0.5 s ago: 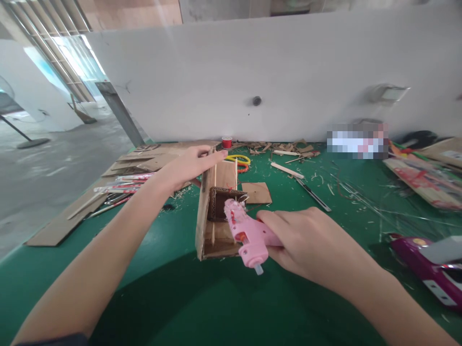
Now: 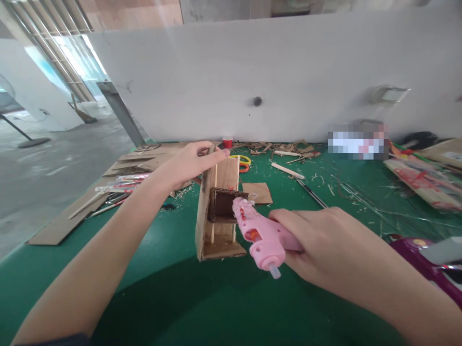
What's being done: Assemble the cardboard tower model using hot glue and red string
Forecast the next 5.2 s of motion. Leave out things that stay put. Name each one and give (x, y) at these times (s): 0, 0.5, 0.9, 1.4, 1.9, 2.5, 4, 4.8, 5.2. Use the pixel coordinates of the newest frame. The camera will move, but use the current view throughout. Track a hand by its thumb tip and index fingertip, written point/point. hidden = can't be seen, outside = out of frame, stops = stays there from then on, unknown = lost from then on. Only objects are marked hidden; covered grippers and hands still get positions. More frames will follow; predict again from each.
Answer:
pink hot glue gun: (261, 235) (326, 167) (286, 168) (293, 164) stops
cardboard tower model: (219, 207) (223, 169) (226, 165) (226, 168) stops
left hand: (229, 154)/(224, 159) (223, 148)/(217, 129) (224, 156)/(221, 131) (219, 154)/(220, 135) (222, 155)/(221, 135) (222, 156)/(225, 134) stops
right hand: (282, 233)/(292, 246) (307, 173)/(313, 194) (284, 172)/(293, 182) (274, 173)/(282, 174) (244, 177)/(235, 152) (241, 178)/(235, 155) (238, 169)/(234, 143) (238, 164)/(237, 149) (237, 168)/(235, 157)

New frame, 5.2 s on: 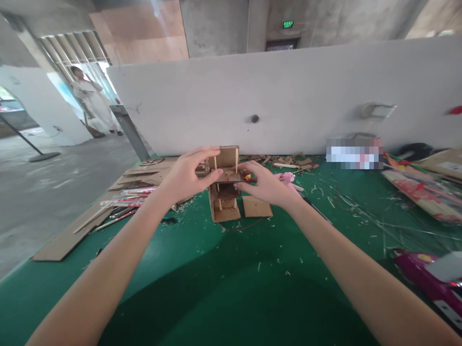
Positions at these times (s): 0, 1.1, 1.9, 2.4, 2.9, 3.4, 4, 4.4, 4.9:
cardboard tower model: (225, 185) (225, 190) (229, 194) (228, 193) (228, 194) (229, 193) (227, 193) (224, 185) (223, 185)
left hand: (221, 172)/(223, 155) (228, 173)/(233, 150) (224, 166)/(237, 152) (222, 165)/(237, 151) (224, 164)/(239, 150) (224, 163)/(239, 150) (223, 162)/(239, 148) (203, 137)/(214, 123) (194, 127)/(199, 130)
right hand: (235, 184)/(233, 173) (235, 187)/(233, 177) (235, 187)/(232, 177) (235, 184)/(233, 172) (235, 178)/(232, 167) (235, 176)/(233, 165) stops

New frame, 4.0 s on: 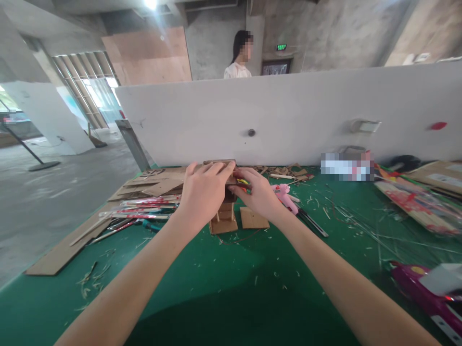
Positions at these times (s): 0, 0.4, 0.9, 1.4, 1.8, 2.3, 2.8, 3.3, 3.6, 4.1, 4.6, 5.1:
cardboard tower model: (224, 206) (221, 198) stops
left hand: (220, 177)/(235, 164) (202, 155)/(212, 142) (194, 147)/(198, 148) (195, 145)/(202, 153) (208, 153)/(217, 165) (214, 165)/(219, 173) (213, 164)/(220, 167) (214, 165)/(221, 167) (214, 164)/(221, 166) (215, 165)/(221, 163) (216, 168)/(221, 158) (213, 183)/(216, 161)
right hand: (231, 187)/(229, 177) (232, 187)/(231, 177) (232, 187)/(231, 176) (232, 187)/(233, 166) (239, 180)/(238, 176) (236, 183)/(232, 176) (237, 184)/(232, 181) (238, 186)/(233, 185) (239, 185)/(233, 183) (243, 182)/(230, 178) (252, 190)/(240, 182) (258, 195)/(253, 187)

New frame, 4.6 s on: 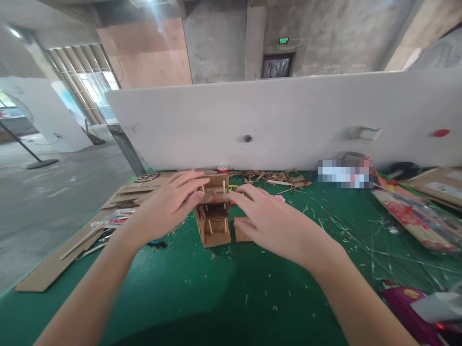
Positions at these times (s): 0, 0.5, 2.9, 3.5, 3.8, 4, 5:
square cardboard piece with hole: (243, 232) (243, 232) hidden (273, 241) (251, 290) outside (244, 159)
left hand: (203, 194)/(210, 179) (201, 206)/(206, 180) (200, 214)/(205, 183) (213, 199)/(221, 180) (204, 195)/(209, 184) (205, 197)/(210, 185) (203, 194)/(206, 183)
right hand: (240, 218)/(228, 208) (247, 223)/(242, 213) unknown

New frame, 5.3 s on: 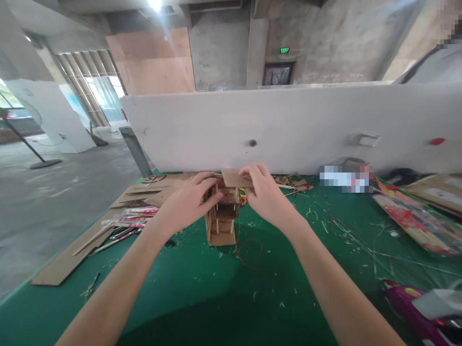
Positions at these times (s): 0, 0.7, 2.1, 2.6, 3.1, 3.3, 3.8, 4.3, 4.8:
square cardboard piece with hole: (237, 178) (225, 187) (235, 165) (224, 181) (221, 185) (221, 185) (221, 183) (216, 181) (210, 179)
left hand: (221, 193)/(222, 183) (217, 201)/(218, 176) (215, 197)/(214, 166) (213, 199)/(210, 163) (212, 200)/(216, 179) (213, 200)/(216, 180) (213, 200)/(217, 177) (211, 204)/(211, 159) (194, 188)/(196, 188)
right hand: (252, 187)/(240, 178) (239, 195)/(222, 186) (247, 175)/(246, 166) (238, 178)/(238, 168) (234, 181)/(233, 172) (235, 181)/(233, 172) (235, 178)/(235, 167) (236, 186)/(230, 165) (272, 243)/(274, 237)

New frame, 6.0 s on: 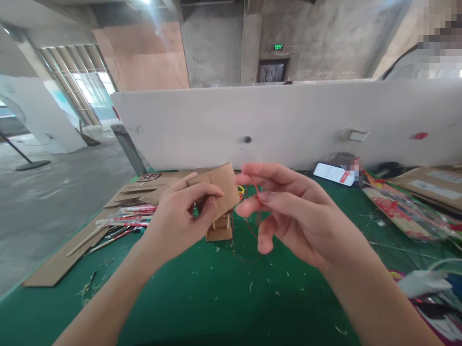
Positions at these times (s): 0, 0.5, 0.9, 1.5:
red string: (257, 192) (235, 184) (244, 197) (249, 208)
left hand: (212, 200)/(222, 199) (232, 209)/(233, 201) (226, 194)/(210, 164) (232, 191)/(227, 178)
right hand: (258, 192)/(243, 173) (237, 185)/(232, 169) (237, 190)/(241, 177) (239, 185)/(244, 167)

